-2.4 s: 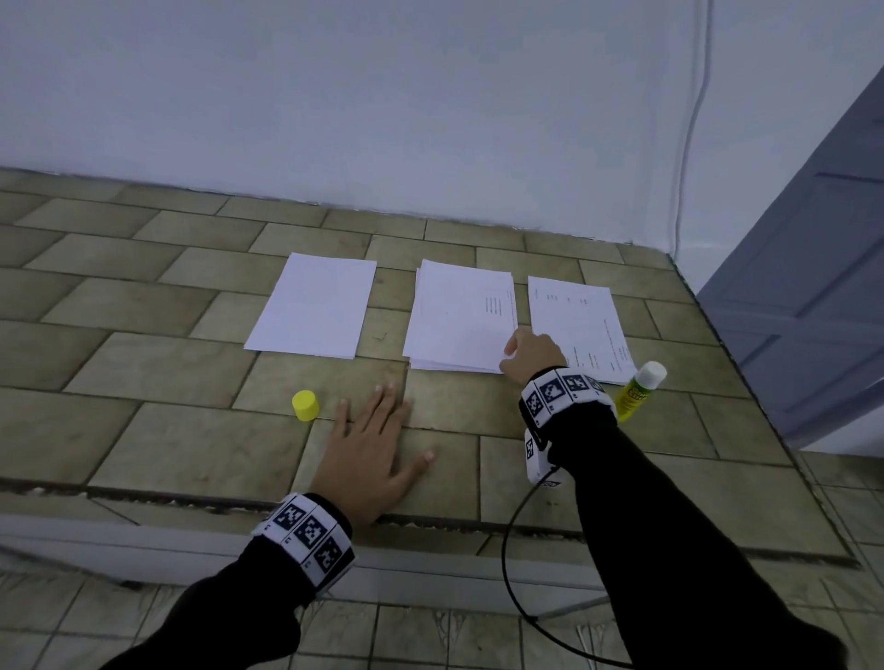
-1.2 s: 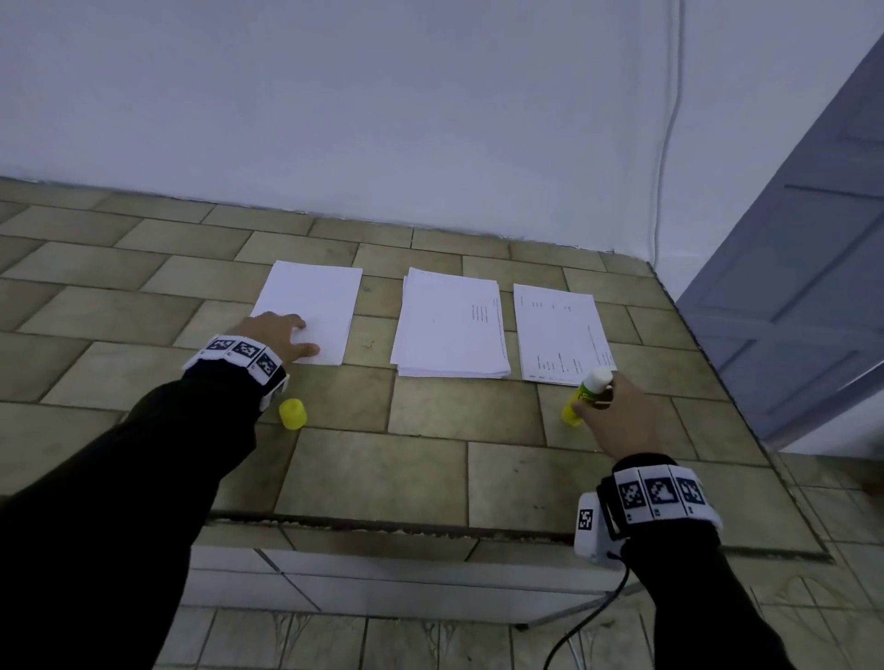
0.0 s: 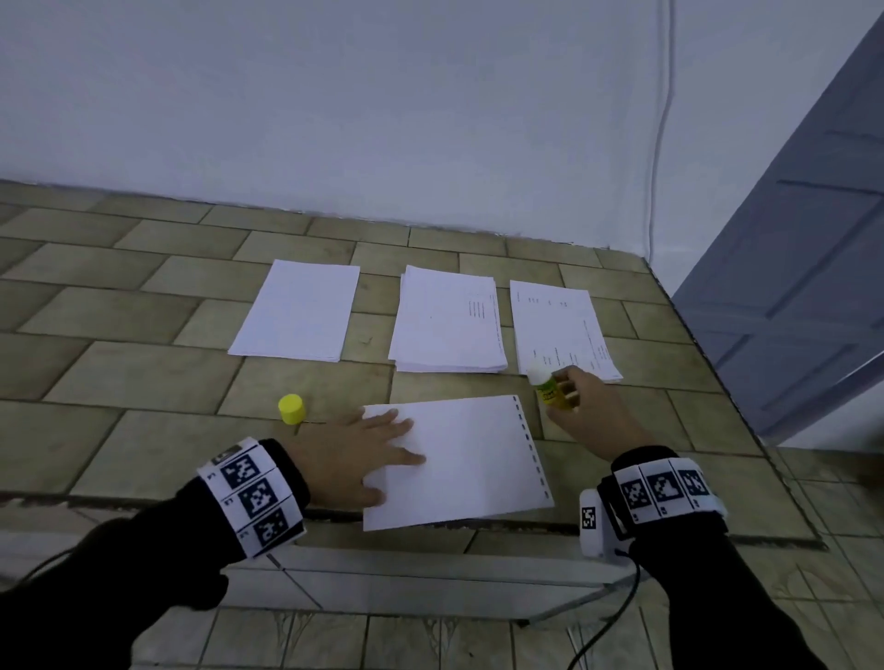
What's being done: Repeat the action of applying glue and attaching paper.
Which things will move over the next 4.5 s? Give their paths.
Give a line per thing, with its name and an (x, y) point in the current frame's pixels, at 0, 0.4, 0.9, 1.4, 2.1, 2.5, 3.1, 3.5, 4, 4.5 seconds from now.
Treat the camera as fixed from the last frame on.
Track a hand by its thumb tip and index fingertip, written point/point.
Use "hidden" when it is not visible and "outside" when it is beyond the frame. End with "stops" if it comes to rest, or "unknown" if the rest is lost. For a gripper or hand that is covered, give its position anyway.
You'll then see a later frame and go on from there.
yellow glue stick: (550, 388) (501, 379) (404, 372) (465, 379) (416, 403) (430, 410) (513, 419) (385, 461) (521, 459) (471, 449)
left hand: (389, 489)/(426, 448) (406, 471)/(385, 405) (406, 462)/(381, 395) (406, 462)/(378, 397) (411, 470)/(378, 400) (410, 470)/(380, 404) (397, 450)/(382, 399) (383, 454)/(376, 416) (384, 443)/(381, 404) (380, 438)/(382, 400)
right hand: (542, 404)/(546, 383) (492, 388)/(496, 367) (394, 384)/(407, 370) (460, 389)/(474, 385) (406, 418)/(417, 415) (418, 427)/(432, 421) (498, 423)/(506, 428) (376, 480)/(384, 465) (504, 480)/(505, 468) (458, 471)/(464, 463)

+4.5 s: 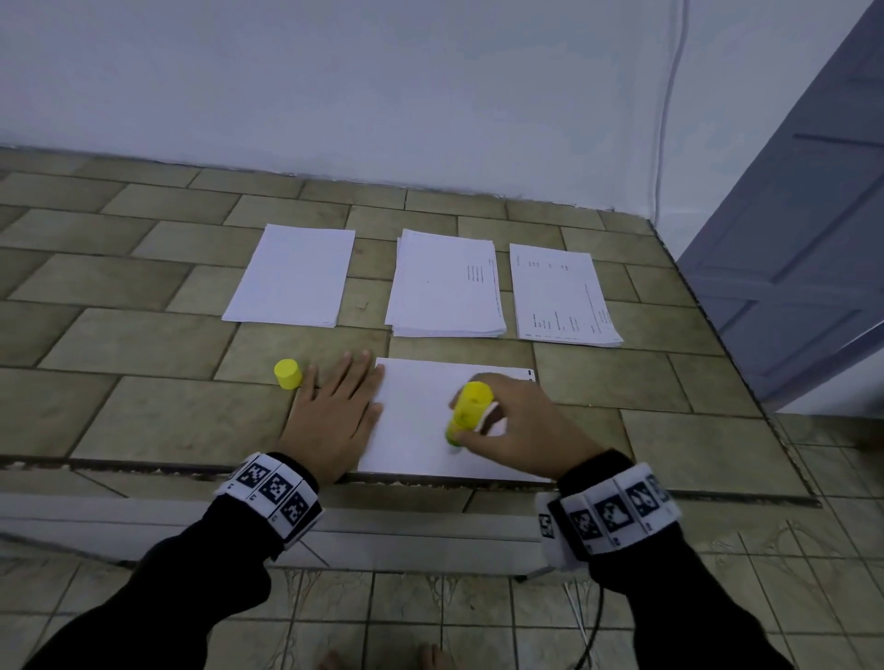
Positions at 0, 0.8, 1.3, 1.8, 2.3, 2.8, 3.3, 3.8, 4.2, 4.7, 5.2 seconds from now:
yellow glue stick: (468, 412) (404, 345) (458, 407) (467, 341) (526, 402) (529, 369) (544, 359) (598, 344) (610, 346) stops
left hand: (377, 402)/(379, 365) (372, 408)/(376, 382) (409, 439)/(380, 361) (409, 438)/(380, 365) (410, 438)/(380, 364) (411, 439)/(379, 362) (409, 439)/(378, 363) (408, 436)/(377, 365) (407, 431)/(375, 368) (404, 422)/(370, 369) (401, 421)/(372, 358)
right hand: (454, 433)/(460, 424) (403, 370)/(412, 359) (453, 434)/(452, 416) (463, 363)/(470, 357) (513, 428)/(509, 405) (520, 395)/(521, 383) (540, 370)/(541, 340) (589, 356)/(607, 339) (593, 360)/(618, 363) (528, 319)/(538, 307) (540, 307)/(553, 306)

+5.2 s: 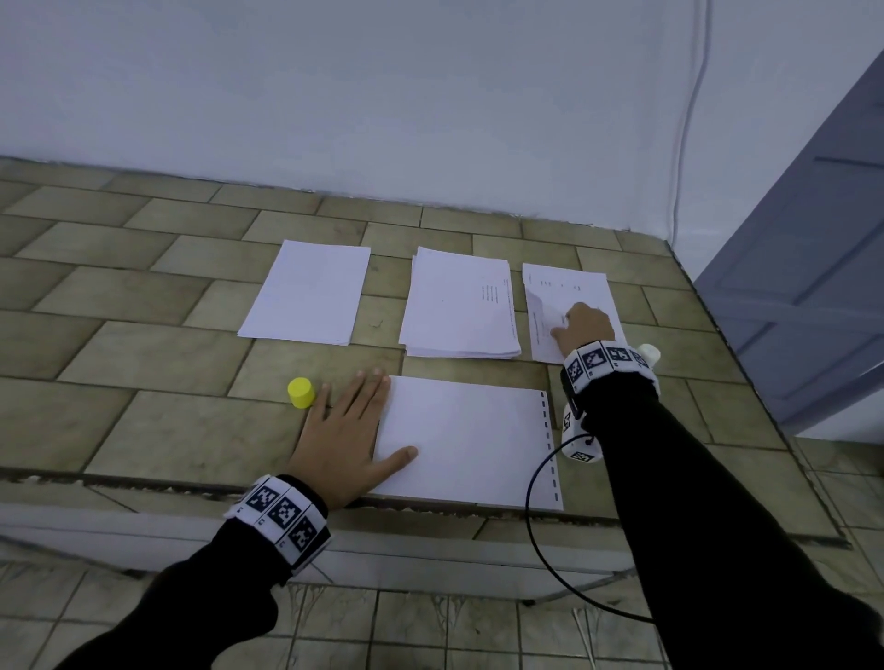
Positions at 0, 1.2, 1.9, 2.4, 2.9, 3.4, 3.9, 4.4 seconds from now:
printed white sheet: (572, 309) (466, 413) (466, 439) stops
left hand: (413, 444)/(385, 378) (390, 411)/(403, 391) (396, 439)/(401, 432) (396, 444)/(400, 434) (397, 444)/(401, 431) (415, 417)/(406, 378) (409, 425)/(399, 398) (410, 421)/(399, 392)
right hand: (555, 329)/(568, 328) (545, 423)/(538, 408) (542, 452)/(536, 431) (544, 460)/(539, 436) (544, 460)/(536, 436) (544, 451)/(534, 428) (415, 428)/(425, 387) (500, 424)/(529, 396)

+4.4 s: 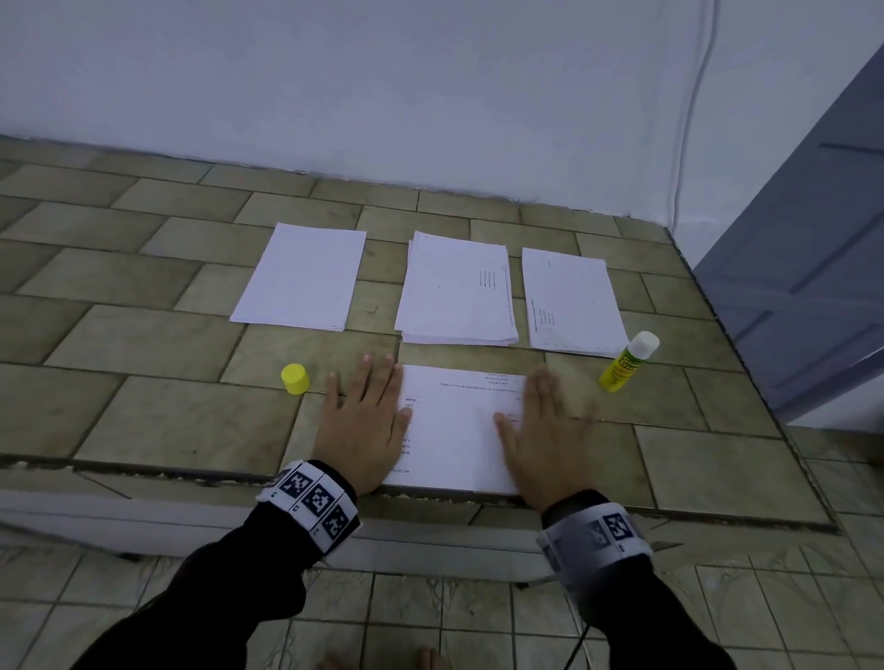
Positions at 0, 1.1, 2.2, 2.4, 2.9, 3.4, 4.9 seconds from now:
printed white sheet: (464, 428) (464, 428) (469, 428) (484, 404) (462, 286) stops
left hand: (405, 408)/(395, 379) (405, 411)/(393, 381) (421, 410)/(400, 364) (419, 409)/(401, 360) (421, 411)/(403, 365) (423, 413)/(403, 366) (321, 275)/(298, 268)
right hand: (496, 412)/(527, 383) (457, 429)/(471, 378) (538, 373)/(535, 373) (554, 346)/(550, 345) (510, 313)/(524, 300) (496, 328)/(502, 320) (618, 363)/(634, 351)

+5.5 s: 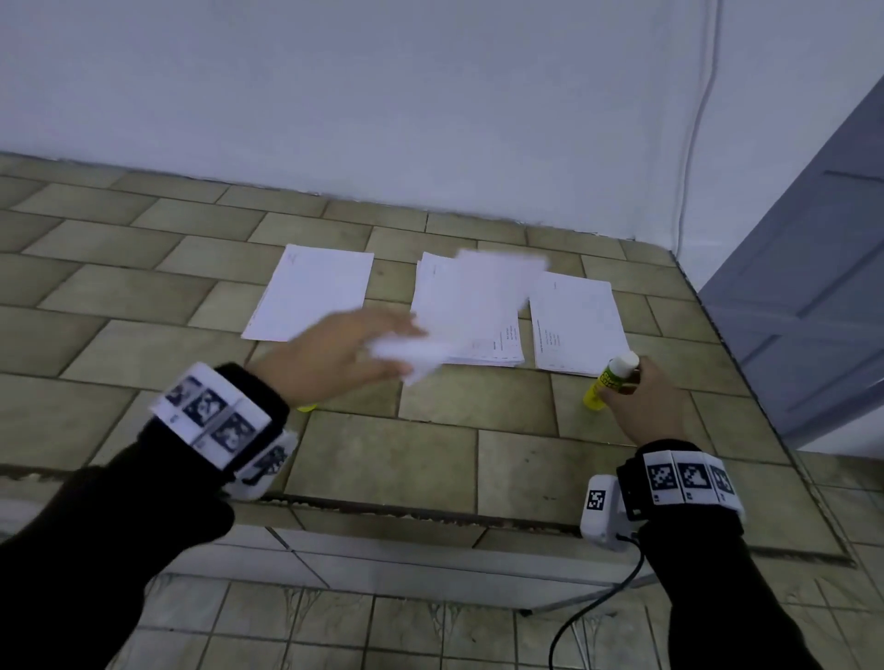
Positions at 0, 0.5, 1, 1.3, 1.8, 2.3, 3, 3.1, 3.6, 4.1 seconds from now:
yellow glue stick: (610, 381) (585, 388) (505, 381) (443, 365) (409, 361) (552, 377) (400, 398) (415, 398) (552, 411) (394, 452)
blank white sheet with dashed edge: (463, 311) (466, 446) stops
left hand: (418, 369)/(427, 331) (388, 482)/(434, 444) (414, 442)/(394, 384) (418, 447)/(395, 387) (418, 448)/(390, 381) (417, 449)/(388, 380) (421, 455)/(391, 383) (420, 456)/(389, 382) (404, 437)/(388, 380) (385, 434)/(385, 401)
right hand: (599, 388)/(618, 367) (575, 394)/(587, 373) (495, 387)/(510, 359) (434, 381)/(447, 362) (407, 373)/(417, 351) (546, 387)/(555, 378) (394, 411)/(406, 401) (406, 411)/(419, 400) (540, 414)/(551, 416) (384, 466)/(393, 451)

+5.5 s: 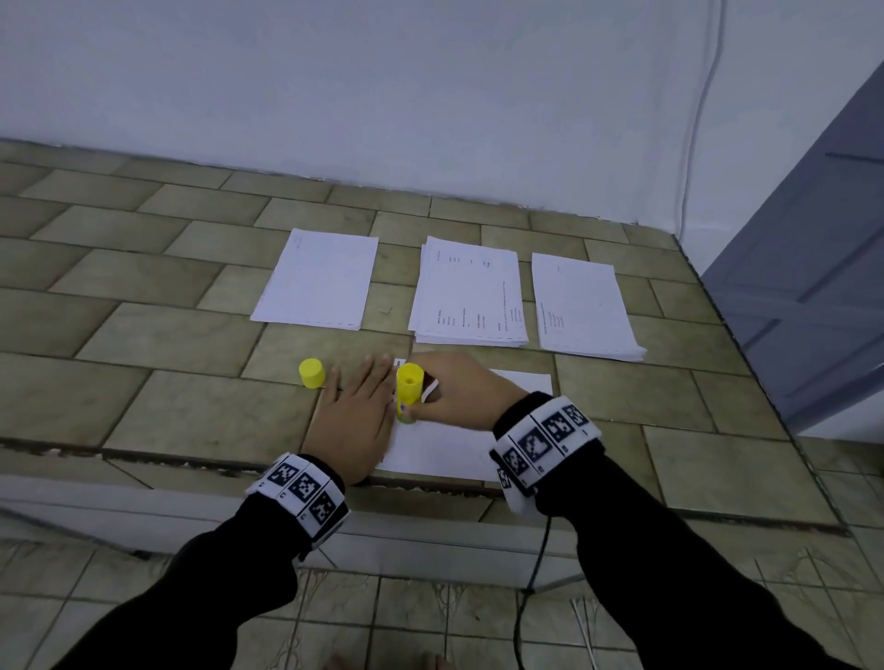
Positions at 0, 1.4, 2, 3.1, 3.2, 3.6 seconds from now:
yellow glue stick: (409, 391) (492, 349) (550, 417) (619, 362) (626, 362) (630, 365)
left hand: (390, 408)/(392, 390) (429, 432)/(395, 361) (430, 432)/(396, 361) (428, 430)/(395, 361) stops
right hand: (404, 410)/(411, 396) (490, 366)/(494, 361) (540, 435)/(536, 413) (607, 370)/(627, 357) (611, 371)/(635, 361) (585, 401)/(612, 419)

